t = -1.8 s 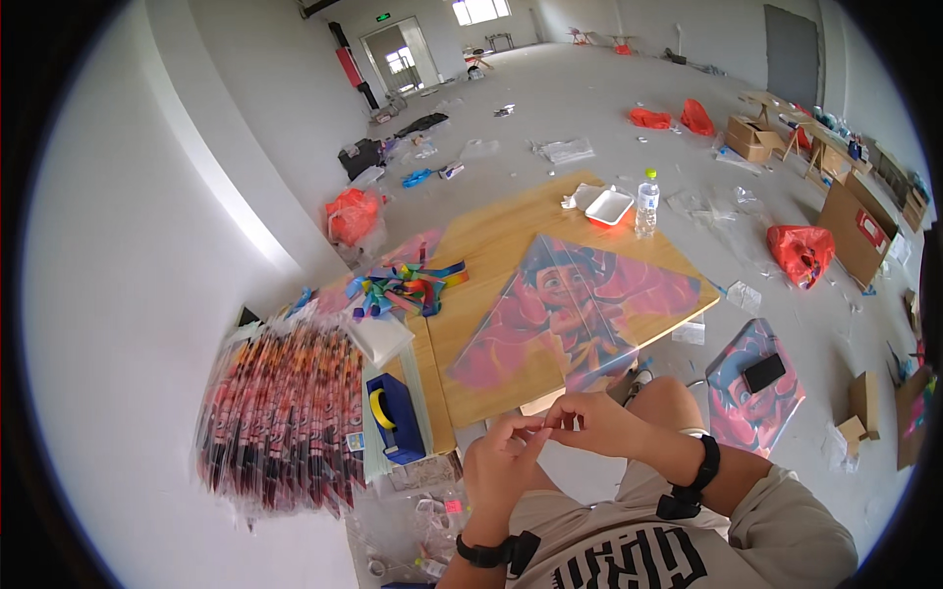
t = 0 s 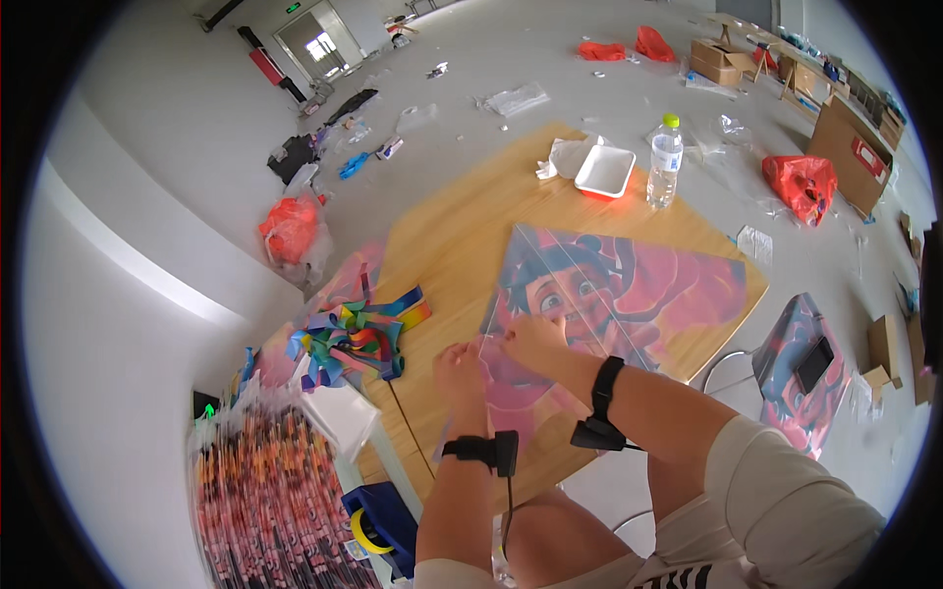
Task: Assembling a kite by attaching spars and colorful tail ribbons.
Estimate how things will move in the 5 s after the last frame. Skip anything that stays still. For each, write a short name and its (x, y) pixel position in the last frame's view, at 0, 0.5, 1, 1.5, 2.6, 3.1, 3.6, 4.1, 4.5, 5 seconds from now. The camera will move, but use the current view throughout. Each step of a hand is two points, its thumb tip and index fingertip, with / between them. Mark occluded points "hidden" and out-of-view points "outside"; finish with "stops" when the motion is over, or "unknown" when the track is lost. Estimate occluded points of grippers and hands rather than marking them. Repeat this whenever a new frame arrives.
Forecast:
piece of clear tape: hidden hidden hidden hidden hidden hidden (419, 565) (479, 583) outside outside
left hand: (476, 345)/(470, 354) (481, 338)/(475, 346) (480, 339)/(473, 347) (479, 356)/(477, 337) (383, 554)/(369, 548) (374, 531)/(392, 532) (418, 568)/(429, 567) outside/(473, 578) outside/(569, 582) outside
right hand: (501, 345)/(512, 350) (500, 342)/(517, 343) (497, 345)/(517, 341) (517, 355)/(527, 348) (686, 439)/(680, 446) (697, 432)/(693, 441) (693, 434)/(688, 442) (655, 506)/(644, 494) outside outside/(599, 587)

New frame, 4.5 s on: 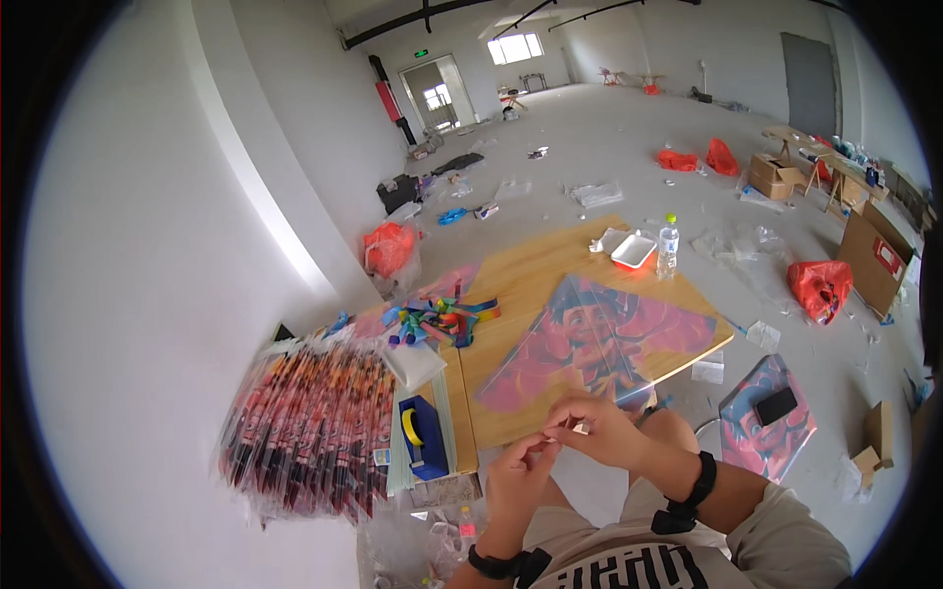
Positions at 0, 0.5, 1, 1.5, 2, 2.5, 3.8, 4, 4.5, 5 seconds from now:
piece of clear tape: (553, 437) (556, 432) (556, 428) (553, 410) (551, 361) (535, 331) (536, 339) (534, 340) (539, 332) hidden
left hand: (555, 449)/(545, 433) (558, 436)/(550, 428) (543, 425)/(539, 421) (540, 403)/(531, 395) (540, 360)/(537, 363) (529, 327)/(522, 320) (530, 336)/(522, 329) (526, 336)/(519, 330) (532, 346)/(542, 337) (501, 388)/(489, 383)
right hand: (554, 434)/(551, 427) (564, 438)/(562, 430) (570, 432)/(570, 425) (567, 411)/(568, 404) (562, 367)/(564, 358) (542, 331)/(549, 325) (543, 342)/(553, 338) (543, 343)/(554, 338) (548, 350)/(553, 346) (618, 412)/(627, 414)

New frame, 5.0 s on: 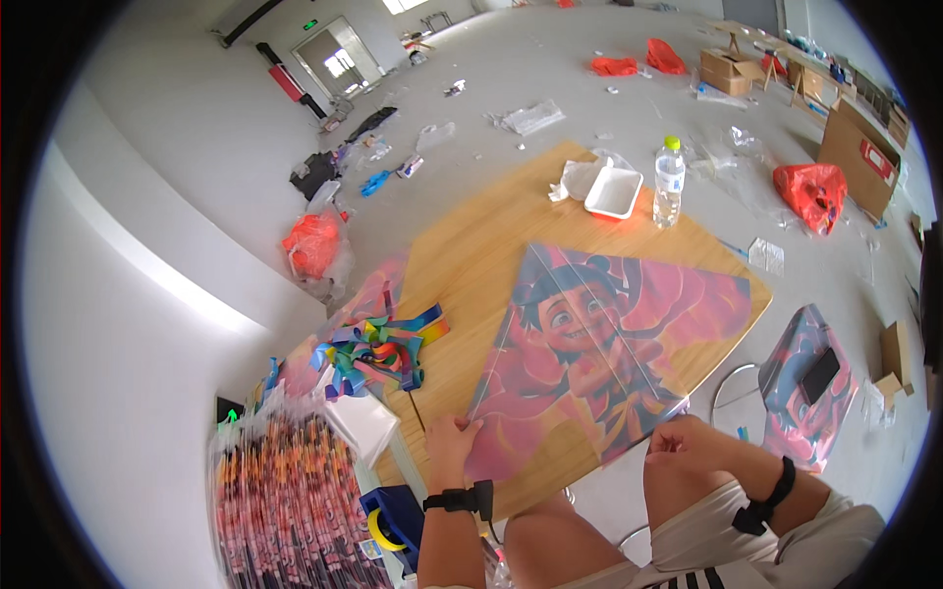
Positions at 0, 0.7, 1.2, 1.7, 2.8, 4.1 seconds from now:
pink cartoon-printed kite: (588, 339) (584, 342) (563, 365) (573, 366) stops
left hand: (478, 427)/(461, 423) (455, 454)/(442, 452) (467, 489)/(457, 479) (473, 559)/(468, 554) (415, 571)/(424, 571) (478, 548)/(477, 544)
right hand: (649, 463)/(660, 456) (681, 449)/(682, 441) (693, 435)/(694, 429) (718, 421)/(720, 418) (698, 441)/(701, 435) (710, 477)/(697, 492)

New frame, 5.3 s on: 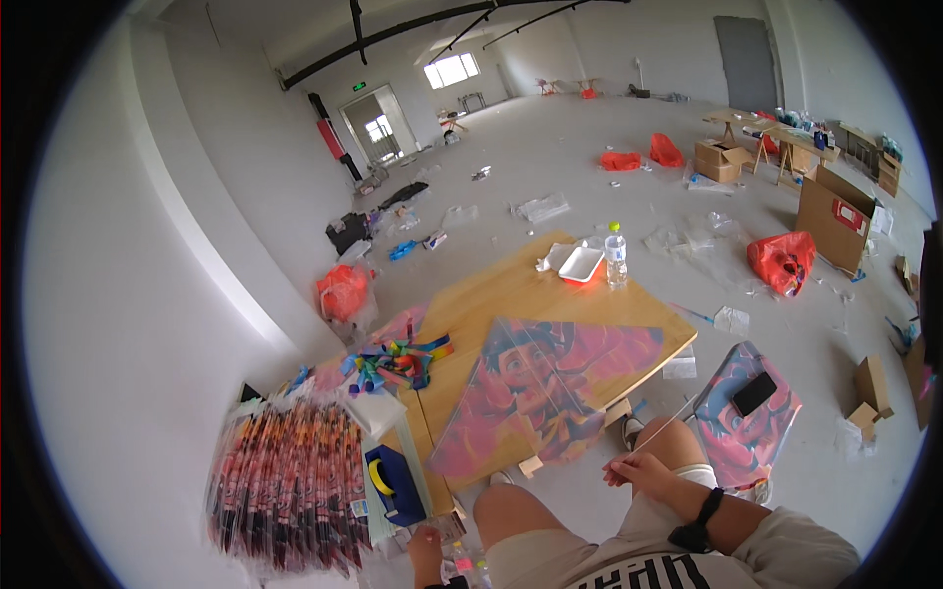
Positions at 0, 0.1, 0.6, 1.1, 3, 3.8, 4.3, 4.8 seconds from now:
thin white kite spar: (648, 439) (646, 452) (673, 441) (676, 444) (675, 427) (657, 386) (595, 364) (586, 344)
left hand: (440, 534)/(436, 532) (444, 536)/(437, 533) (503, 513)/(489, 506) (524, 518)/(513, 511) (546, 515)/(538, 504) (564, 429)/(563, 423) (549, 366)/(545, 365) (551, 342)/(549, 339)
right hand: (616, 462)/(605, 470) (619, 461)/(609, 465) (676, 437)/(656, 447) (637, 463)/(626, 472) (642, 449)/(627, 460) (603, 413)/(594, 414) (584, 365)/(580, 350) (596, 359)/(600, 338)

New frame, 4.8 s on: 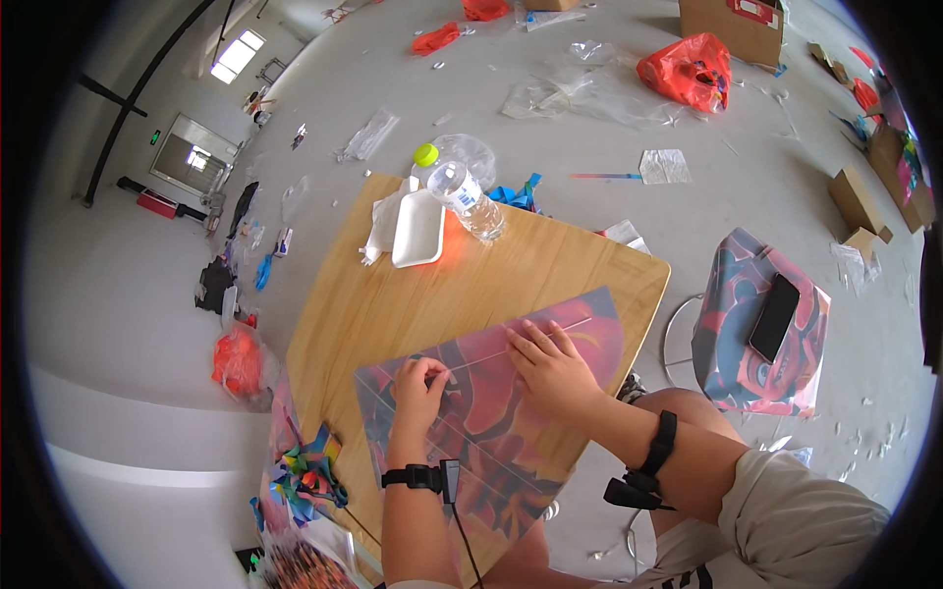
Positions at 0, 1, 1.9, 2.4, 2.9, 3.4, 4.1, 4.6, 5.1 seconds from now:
thin white kite spar: (495, 355) (501, 340) (491, 339) (493, 336) (494, 335) (494, 335) (489, 337) (469, 349) (469, 349)
left hand: (443, 374)/(439, 368) (484, 373)/(462, 351) stops
right hand: (522, 378)/(512, 342) (527, 358)/(517, 327) (521, 374)/(514, 337) (528, 370)/(522, 332) stops

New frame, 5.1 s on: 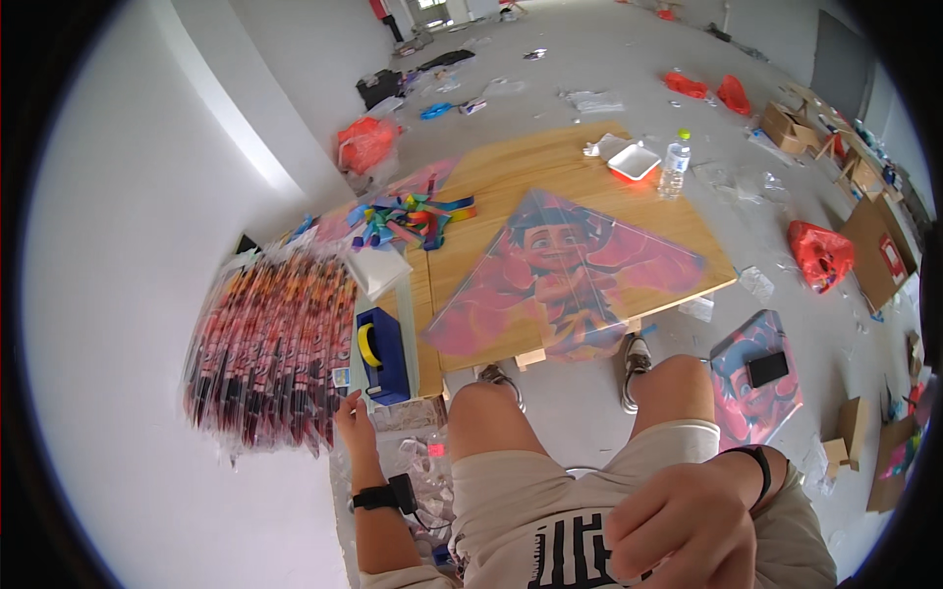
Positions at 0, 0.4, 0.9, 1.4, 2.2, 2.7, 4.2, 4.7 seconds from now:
piece of clear tape: hidden hidden hidden hidden (389, 396) (385, 391) (616, 374) (514, 344)
left hand: (359, 402)/(359, 394) (367, 370)/(378, 380) (358, 367)/(372, 374) (366, 510)/(396, 510) (434, 563)/(436, 559) (432, 549)/(433, 545) (612, 383)/(616, 381) (501, 342)/(487, 331)
right hand: outside outside (689, 504)/(673, 517) (517, 424)/(513, 422) (383, 397)/(392, 404) (393, 384)/(393, 386) (647, 358)/(609, 353) (630, 438)/(599, 436)

